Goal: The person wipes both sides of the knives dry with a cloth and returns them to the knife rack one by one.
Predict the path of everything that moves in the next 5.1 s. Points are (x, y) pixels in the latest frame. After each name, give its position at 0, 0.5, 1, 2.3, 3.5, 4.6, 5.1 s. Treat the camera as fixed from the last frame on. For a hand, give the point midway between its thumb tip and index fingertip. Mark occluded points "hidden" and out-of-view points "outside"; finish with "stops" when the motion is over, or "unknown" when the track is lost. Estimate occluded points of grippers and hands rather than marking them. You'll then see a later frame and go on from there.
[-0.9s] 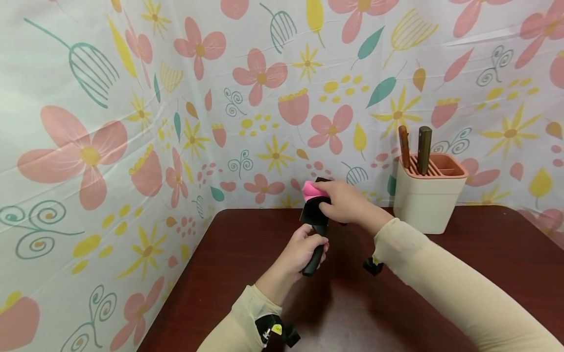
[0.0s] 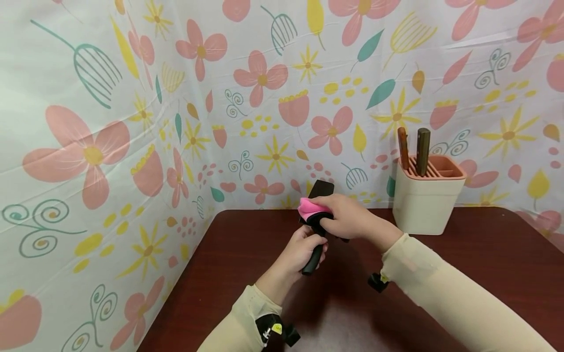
pink cloth with black trim: (314, 211) (316, 217) (322, 222) (345, 187) (324, 190) (319, 209) (318, 217)
right hand: (322, 210) (323, 218) (328, 221) (346, 177) (332, 188) (327, 208) (325, 216)

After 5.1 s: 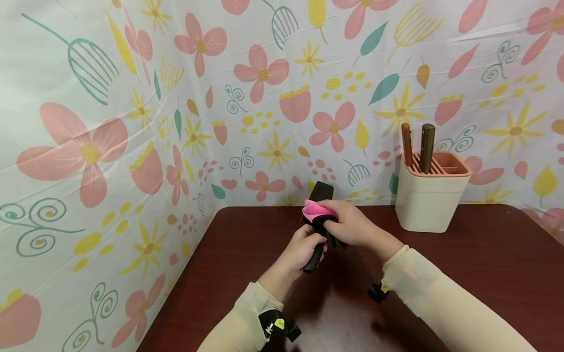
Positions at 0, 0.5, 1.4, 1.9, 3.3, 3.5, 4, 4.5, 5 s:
black kitchen knife: (318, 223) (318, 222) (314, 217) (311, 212) (313, 217) stops
pink cloth with black trim: (320, 215) (323, 220) (340, 223) (326, 232) (324, 247) (322, 250) (321, 256) (317, 265) (314, 271)
left hand: (334, 236) (338, 235) (330, 230) (328, 225) (327, 232) (324, 230) (319, 236) stops
right hand: (327, 214) (330, 219) (342, 212) (336, 227) (335, 245) (332, 249) (331, 258) (326, 266) (324, 272)

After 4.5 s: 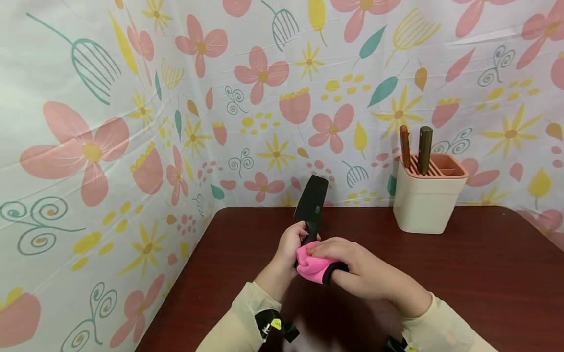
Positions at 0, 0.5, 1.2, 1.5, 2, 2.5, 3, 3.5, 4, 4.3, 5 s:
pink cloth with black trim: (316, 265) (314, 271) (313, 278) (323, 272) (338, 234) (325, 238) (324, 239) (322, 243) (321, 245) (321, 245) (318, 257)
left hand: (319, 234) (319, 233) (318, 233) (318, 234) (327, 237) (330, 231) (327, 232) (326, 233) (325, 231) stops
right hand: (326, 265) (324, 272) (326, 277) (333, 267) (348, 232) (334, 238) (335, 239) (335, 243) (334, 246) (333, 247) (328, 260)

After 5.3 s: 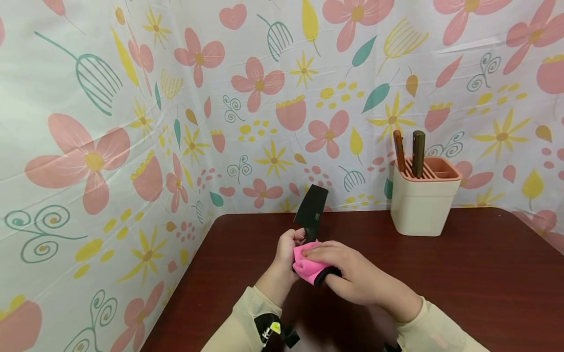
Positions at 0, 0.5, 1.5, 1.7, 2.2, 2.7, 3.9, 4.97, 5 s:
black kitchen knife: (308, 225) (305, 226) (305, 225) (303, 225) (302, 224) (308, 228) (316, 229) (319, 223) (319, 223)
pink cloth with black trim: (314, 264) (310, 273) (307, 276) (305, 281) (324, 282) (400, 285) (448, 281) stops
left hand: (318, 234) (316, 238) (319, 240) (318, 239) (317, 236) (325, 240) (327, 242) (321, 228) (321, 227)
right hand: (324, 266) (319, 274) (318, 276) (316, 279) (335, 276) (404, 276) (443, 275) (445, 279) (445, 279)

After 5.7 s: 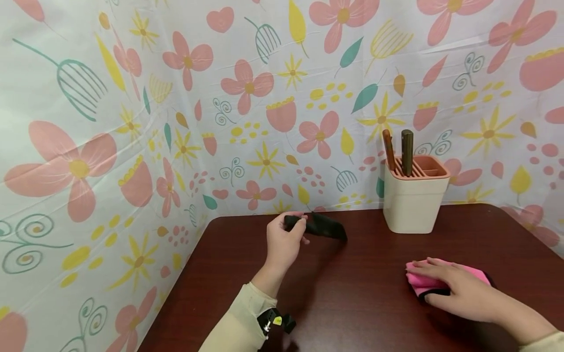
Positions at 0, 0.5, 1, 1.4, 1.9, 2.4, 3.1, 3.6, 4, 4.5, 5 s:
black kitchen knife: (316, 226) (317, 203) (341, 159) (370, 125) (388, 120) (400, 119) (406, 127) (422, 142) (426, 154) (427, 165) (427, 165)
left hand: (314, 216) (320, 180) (345, 124) (377, 95) (394, 87) (406, 86) (414, 95) (445, 105) (452, 117) (451, 146) (451, 145)
right hand: (425, 280) (456, 211) (463, 169) (455, 180) stops

